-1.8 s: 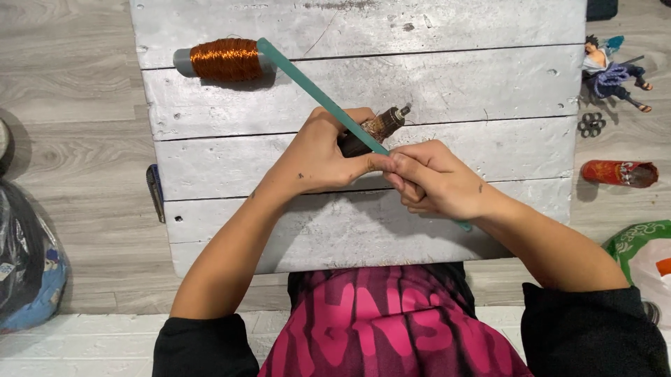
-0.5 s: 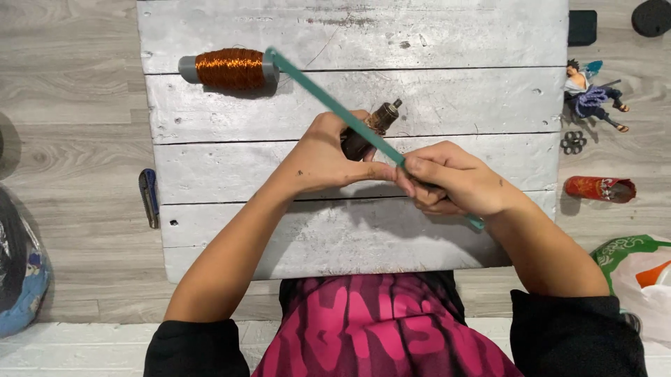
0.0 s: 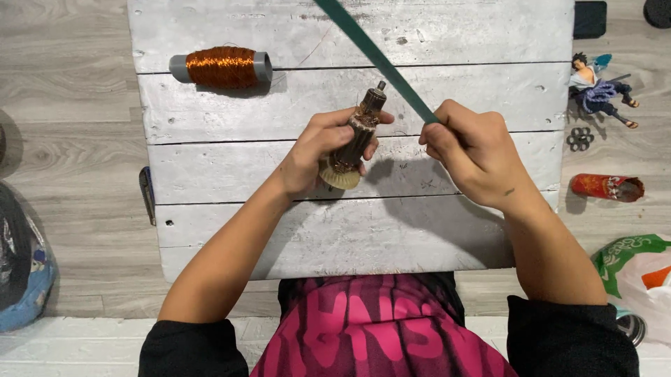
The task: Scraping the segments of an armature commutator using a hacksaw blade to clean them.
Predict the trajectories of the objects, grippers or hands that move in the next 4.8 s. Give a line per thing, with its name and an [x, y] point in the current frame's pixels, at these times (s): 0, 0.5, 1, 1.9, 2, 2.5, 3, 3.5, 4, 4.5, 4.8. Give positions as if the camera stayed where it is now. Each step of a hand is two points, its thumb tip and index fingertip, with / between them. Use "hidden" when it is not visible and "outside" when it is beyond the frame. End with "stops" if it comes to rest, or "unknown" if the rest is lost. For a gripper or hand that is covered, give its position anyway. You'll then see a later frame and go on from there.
green hacksaw blade: [393, 75] [443, 62] [415, 66] [377, 121] [380, 121] [376, 141] [376, 127] [372, 130] [369, 126] [373, 112] [364, 122]
motor armature: [355, 139] [328, 192] [356, 159] [363, 143] [363, 141] [359, 145] stops
left hand: [350, 135]/[389, 122] [240, 203]/[351, 210] [377, 181]/[392, 162] [380, 152]/[391, 129] [378, 153]/[387, 128] [379, 157]/[387, 131] [372, 148]/[375, 148] [372, 151]/[365, 156] [367, 152]/[365, 150] [367, 152]/[374, 121] [366, 151]/[361, 131]
right hand: [432, 122]/[430, 148] [455, 112]/[445, 138] [448, 129]/[432, 145] [417, 135]/[427, 151] [418, 130]/[431, 151] [408, 155]/[418, 187] [410, 137]/[424, 156] [397, 146]/[408, 181] [397, 145]/[406, 172] [406, 129]/[415, 146] [399, 132]/[412, 145]

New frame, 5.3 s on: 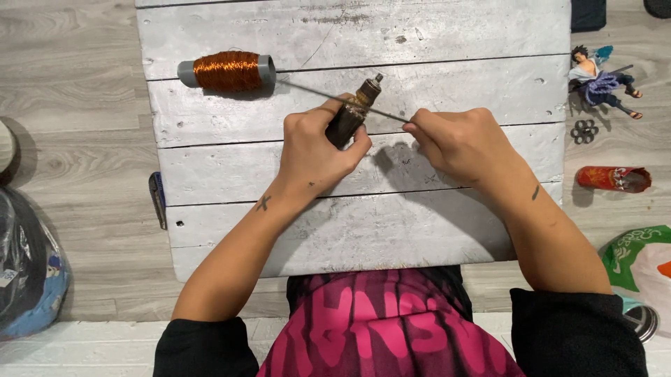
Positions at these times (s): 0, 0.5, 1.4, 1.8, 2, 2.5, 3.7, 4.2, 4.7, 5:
green hacksaw blade: [377, 112] [375, 99] [380, 109] [378, 116] [380, 121] [375, 112] [418, 84] [424, 82] [427, 90] [433, 103]
motor armature: [346, 123] [366, 127] [348, 120] [352, 126] [352, 125] [351, 121] [316, 101] [310, 103] [316, 108] [327, 119]
left hand: [358, 127]/[352, 108] [365, 135]/[364, 104] [362, 125]/[355, 104] [369, 132]/[358, 130] [373, 129]/[365, 124] [371, 123]/[365, 116] [326, 96]/[336, 87] [317, 105]/[334, 93] [324, 109]/[330, 121] [338, 123]/[349, 116]
right hand: [413, 123]/[427, 138] [410, 116]/[417, 128] [409, 120]/[415, 135] [406, 122]/[417, 139] [406, 130]/[419, 151] [406, 122]/[409, 135] [462, 83]/[470, 98] [468, 86]/[473, 100] [459, 101]/[467, 114] [462, 111]/[475, 135]

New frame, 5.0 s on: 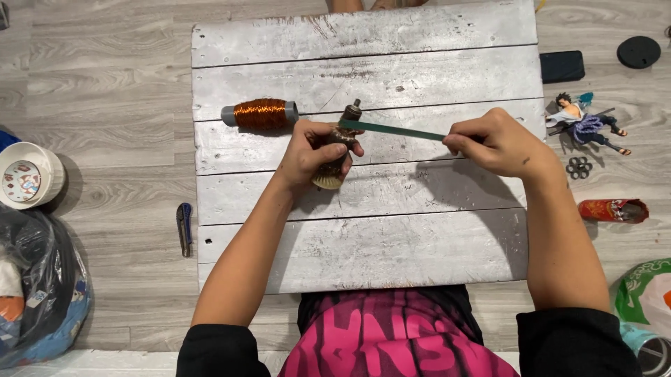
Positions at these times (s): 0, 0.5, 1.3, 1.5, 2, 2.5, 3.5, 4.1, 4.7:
green hacksaw blade: [424, 135] [414, 124] [412, 124] [411, 123] [402, 134] [407, 141] [378, 129] [380, 141] [378, 132]
motor armature: [338, 147] [339, 139] [338, 139] [337, 136] [333, 131] [339, 136] [365, 149] stops
left hand: [347, 149]/[355, 145] [347, 136]/[362, 126] [345, 137]/[362, 127] [343, 131]/[360, 121] [342, 124]/[351, 126] [349, 138]/[355, 143] [376, 150]/[381, 134] [377, 159]/[369, 161] [379, 158]/[382, 136]
right hand: [447, 140]/[460, 160] [444, 132]/[449, 139] [442, 131]/[446, 139] [439, 130]/[457, 143] [429, 153]/[452, 156] [430, 155]/[454, 178] [402, 140]/[400, 142] [398, 156]/[396, 170] [404, 146]/[402, 151]

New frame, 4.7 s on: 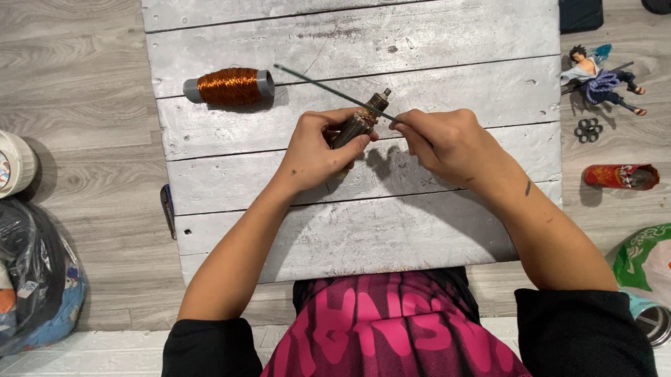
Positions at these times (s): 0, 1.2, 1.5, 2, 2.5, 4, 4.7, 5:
green hacksaw blade: [369, 108] [382, 123] [373, 120] [372, 116] [371, 117] [380, 124] [385, 134] [378, 117]
left hand: [370, 140]/[373, 113] [377, 150]/[373, 139] [374, 142]/[378, 113] [368, 142]/[377, 130] [370, 144]/[380, 134] [375, 135]/[360, 140] [372, 142]/[374, 132] [370, 143]/[372, 117]
right hand: [400, 124]/[397, 130] [410, 136]/[408, 163] [403, 129]/[396, 133] [403, 123]/[393, 124] [401, 133]/[396, 147] [400, 133]/[400, 156] [408, 140]/[388, 160] [405, 133]/[400, 152]

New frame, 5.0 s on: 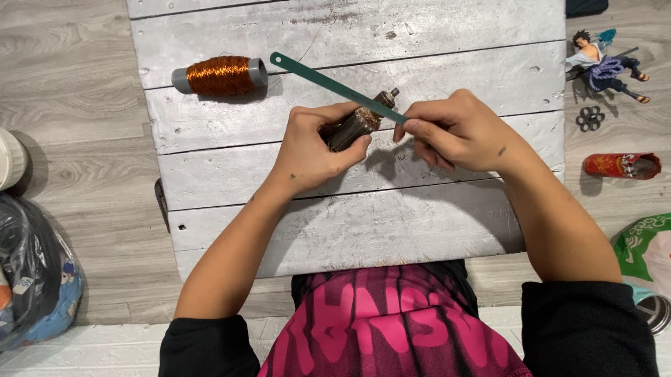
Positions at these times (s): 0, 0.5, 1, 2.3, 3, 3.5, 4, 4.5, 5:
green hacksaw blade: [377, 108] [374, 108] [378, 123] [409, 79] [433, 117] [447, 66] [409, 65] [413, 61] [391, 79]
motor armature: [353, 128] [351, 119] [355, 130] [374, 123] [385, 131] [381, 127] [368, 120] [354, 117] [347, 111]
left hand: [369, 135]/[371, 108] [365, 125]/[363, 97] [369, 139]/[374, 103] [391, 142]/[367, 83] [396, 151]/[382, 94] [389, 145]/[377, 90] [370, 129]/[380, 87] [375, 135]/[346, 104] [350, 124]/[352, 94]
right hand: [405, 124]/[400, 145] [404, 116]/[404, 132] [403, 135]/[387, 154] [380, 138]/[394, 98] [406, 133]/[409, 119] [412, 113]/[410, 101] [444, 89]/[415, 92] [442, 100]/[427, 59] [425, 128]/[399, 69]

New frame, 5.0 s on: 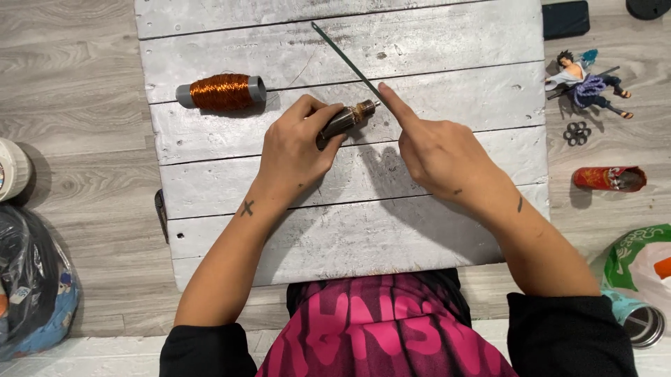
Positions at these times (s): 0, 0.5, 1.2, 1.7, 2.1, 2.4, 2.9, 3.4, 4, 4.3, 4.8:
green hacksaw blade: [377, 94] [392, 111] [366, 125] [360, 118] [366, 140] [396, 145] [384, 144] [379, 137] [375, 123] [373, 124] [373, 132]
motor armature: [338, 124] [341, 118] [339, 117] [340, 117] [338, 118] [349, 121] stops
left hand: [341, 135]/[343, 108] [342, 130]/[342, 102] [346, 129]/[341, 104] [347, 125]/[339, 104] [349, 126]/[340, 103] [357, 128]/[352, 103] [364, 126]/[358, 103] stops
right hand: [410, 139]/[384, 85] [416, 142]/[399, 98] [378, 161]/[363, 105] [374, 155]/[357, 99] [381, 179]/[368, 127] [409, 203]/[406, 152] [395, 199]/[391, 144] [391, 190]/[387, 139] [387, 173]/[380, 123] [384, 179]/[379, 128] [388, 183]/[379, 131]

